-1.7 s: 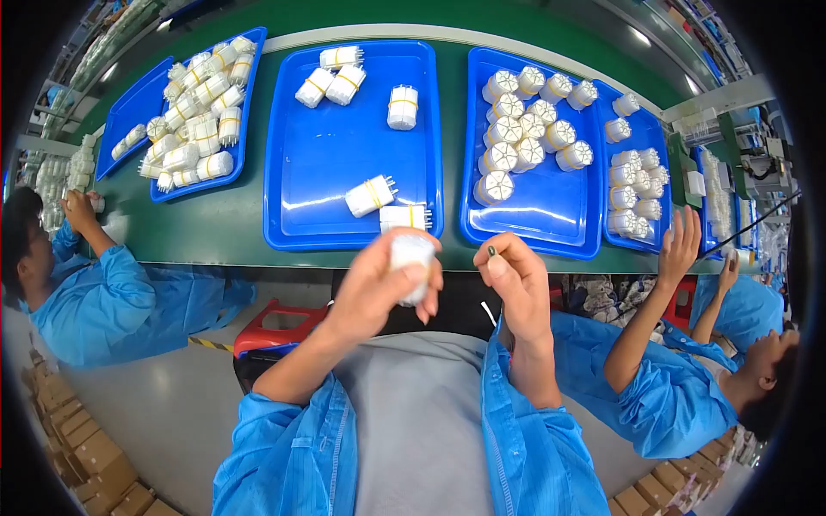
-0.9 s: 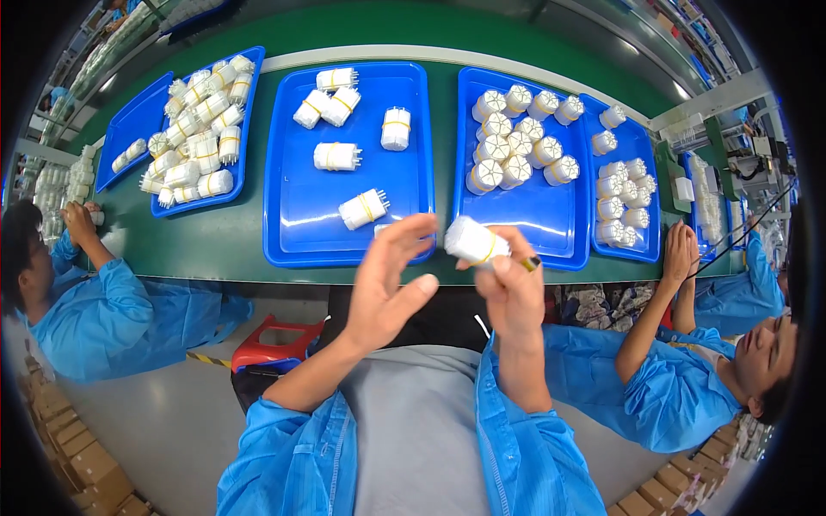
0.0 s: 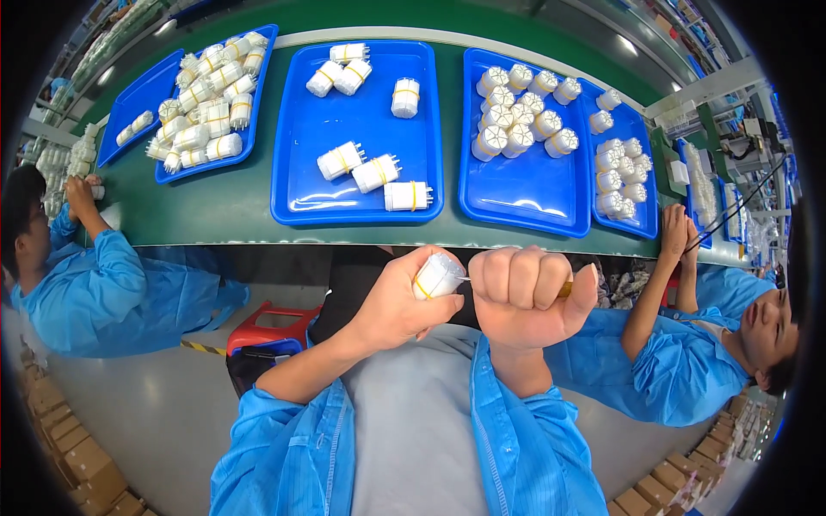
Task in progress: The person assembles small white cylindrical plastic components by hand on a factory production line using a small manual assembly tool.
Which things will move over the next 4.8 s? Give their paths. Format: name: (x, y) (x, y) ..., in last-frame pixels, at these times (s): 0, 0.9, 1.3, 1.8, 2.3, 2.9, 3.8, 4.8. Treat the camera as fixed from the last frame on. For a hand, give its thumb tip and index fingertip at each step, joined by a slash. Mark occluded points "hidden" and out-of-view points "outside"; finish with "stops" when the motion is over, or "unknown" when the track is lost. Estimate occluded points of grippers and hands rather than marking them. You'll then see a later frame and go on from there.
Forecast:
white component bundle with yellow band: (438, 276) (430, 311) (423, 320) (419, 328) (407, 321) (401, 304) (404, 260) hidden
yellow-handled pick tool: (523, 284) (509, 322) (491, 324) (454, 329) (425, 331) (466, 303) hidden hidden
left hand: (460, 302)/(460, 276) (451, 333)/(443, 297) (435, 336)/(437, 309) (419, 306)/(429, 314) (397, 282)/(423, 303) (395, 268)/(413, 292) (399, 238)/(409, 252) (393, 240)/(409, 248)
right hand: (599, 267)/(542, 305) (583, 308)/(527, 340) (534, 293)/(500, 337) (503, 311)/(484, 338) (410, 322)/(412, 299) (449, 288)/(461, 280) (567, 237)/(552, 241) (576, 250)/(556, 265)

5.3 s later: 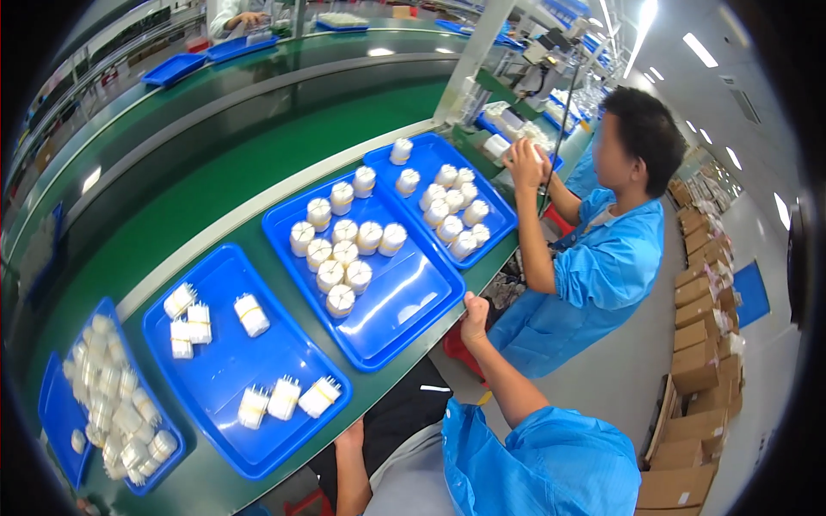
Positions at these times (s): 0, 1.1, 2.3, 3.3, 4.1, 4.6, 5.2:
pair of white component bundles: hidden hidden hidden hidden (484, 228) (480, 220) (518, 185)
left hand: (327, 401)/(336, 393) (326, 394)/(345, 394) stops
right hand: (468, 292)/(462, 314) (463, 290)/(458, 309) (464, 290)/(455, 307) (469, 290)/(467, 315) (483, 241)/(475, 205) (479, 230)/(478, 210) (555, 191)/(519, 177)

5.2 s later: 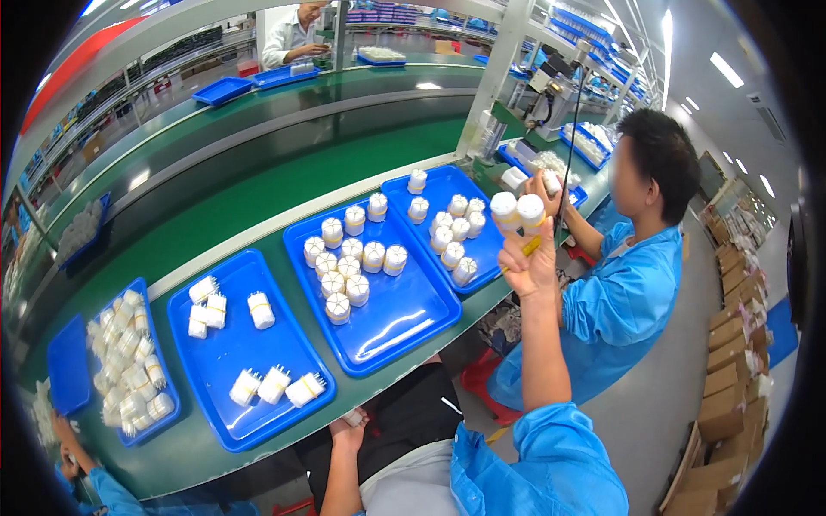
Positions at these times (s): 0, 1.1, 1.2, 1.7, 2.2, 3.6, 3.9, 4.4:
pair of white component bundles: (518, 213) (511, 211) (511, 211) (513, 211) (512, 214) (525, 219) (528, 202) (539, 197)
yellow-handled pick tool: (528, 246) (528, 255) (528, 254) (530, 254) (545, 231) (549, 224) (540, 235) (544, 237)
right hand: (554, 218)/(519, 206) (548, 217)/(516, 206) (547, 215)/(516, 206) (548, 214)/(517, 206) (535, 214)/(520, 206) (522, 225)/(525, 218) (560, 201)/(531, 197) (573, 201)/(541, 187)

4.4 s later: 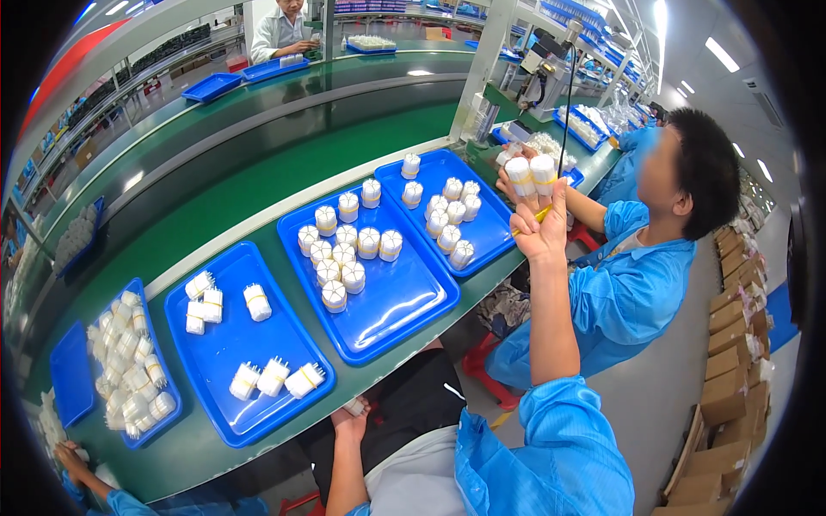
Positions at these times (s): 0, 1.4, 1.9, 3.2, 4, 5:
white component bundle with yellow band: (354, 406) (352, 407) (355, 407) (357, 408) (354, 408) (372, 409)
pair of white component bundles: (532, 175) (491, 229) stops
yellow-handled pick tool: (538, 217) (461, 198) (469, 200) (459, 329) (460, 329) (449, 356)
left hand: (335, 390)/(352, 392) (332, 390)/(350, 391) (334, 391)/(352, 390) (338, 390)/(354, 393) (339, 390)/(353, 398) (392, 417)/(388, 399)
right hand: (567, 179)/(534, 166) (456, 215)/(461, 194) (460, 216)/(468, 194) (444, 318)/(447, 322) (445, 320)/(450, 326) (476, 313)/(471, 355)

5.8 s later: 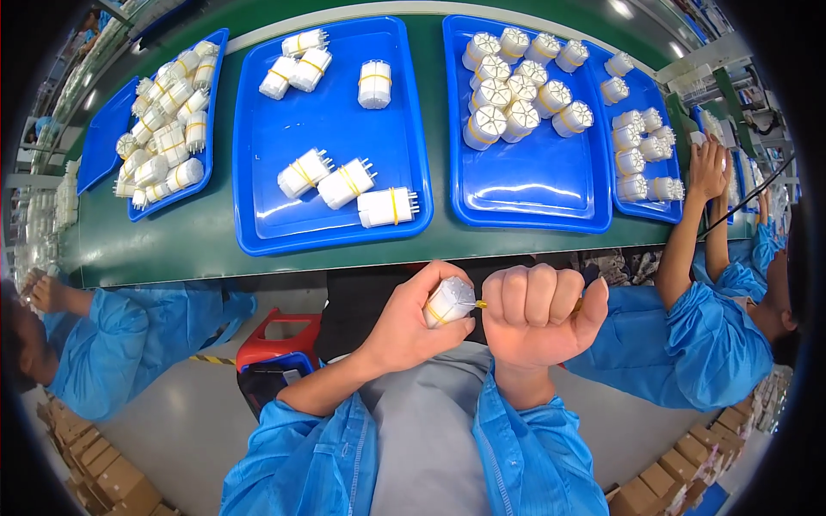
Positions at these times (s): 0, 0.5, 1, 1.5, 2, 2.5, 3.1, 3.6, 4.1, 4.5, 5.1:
white component bundle with yellow band: (448, 302) (440, 298) (423, 301) (427, 300) (337, 75) stops
white component bundle with yellow band: (519, 121) (519, 121) (519, 121) (519, 121) (519, 121) (515, 121) (475, 237) (381, 243) (434, 268) (428, 275) (438, 281)
yellow-handled pick tool: (529, 306) (520, 309) (492, 281) (458, 294) (503, 255) (523, 139) (537, 266) (493, 275) (465, 277) (455, 285) (551, 299)
left hand: (471, 325)/(468, 289) (460, 313)/(454, 277) (450, 311)/(440, 282) (439, 307)/(434, 283) (345, 95)/(333, 57) (341, 82)/(322, 44) (463, 296)/(449, 197) (408, 247)/(408, 224) (454, 283)/(438, 235) (447, 293)/(429, 272) (465, 299)/(454, 284)
right hand: (607, 279)/(556, 323) (590, 289)/(545, 329) (489, 291)/(481, 280) (456, 301)/(461, 287) (484, 263)/(490, 244) (505, 134)/(532, 113) (504, 255)/(494, 223) (462, 261)/(459, 259) (431, 278)/(448, 245) (422, 287)/(440, 265) (617, 280)/(564, 318)

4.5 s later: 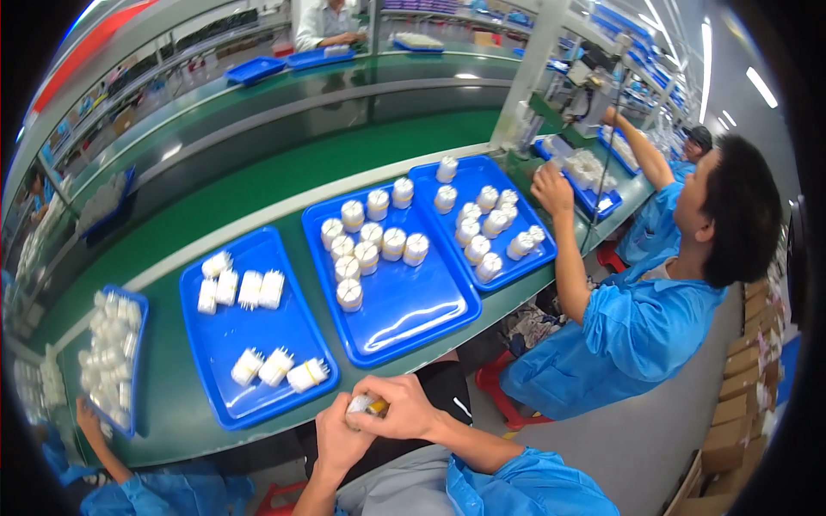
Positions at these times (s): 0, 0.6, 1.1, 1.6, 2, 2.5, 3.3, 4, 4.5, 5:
white component bundle with yellow band: (359, 408) (362, 408) (368, 414) (371, 413) (369, 411) (373, 414) stops
yellow-handled pick tool: (377, 406) (434, 387) (416, 397) (411, 394) (424, 392) (416, 395) (414, 403) (415, 399) (412, 391) (411, 401)
left hand: (380, 415)/(360, 405) (386, 413)/(377, 406) (389, 423)/(385, 406) (392, 423)/(388, 412) (392, 420)/(382, 403) (392, 420)/(381, 404) (392, 422)/(381, 405) (390, 420)/(373, 400) stops
right hand: (354, 416)/(360, 398) (472, 351)/(452, 395) (452, 360)/(437, 403) (431, 358)/(429, 398) (460, 345)/(446, 390) (438, 360)/(433, 401) (447, 366)/(436, 406) (445, 365)/(435, 403) (441, 351)/(435, 392) (437, 369)/(430, 407)

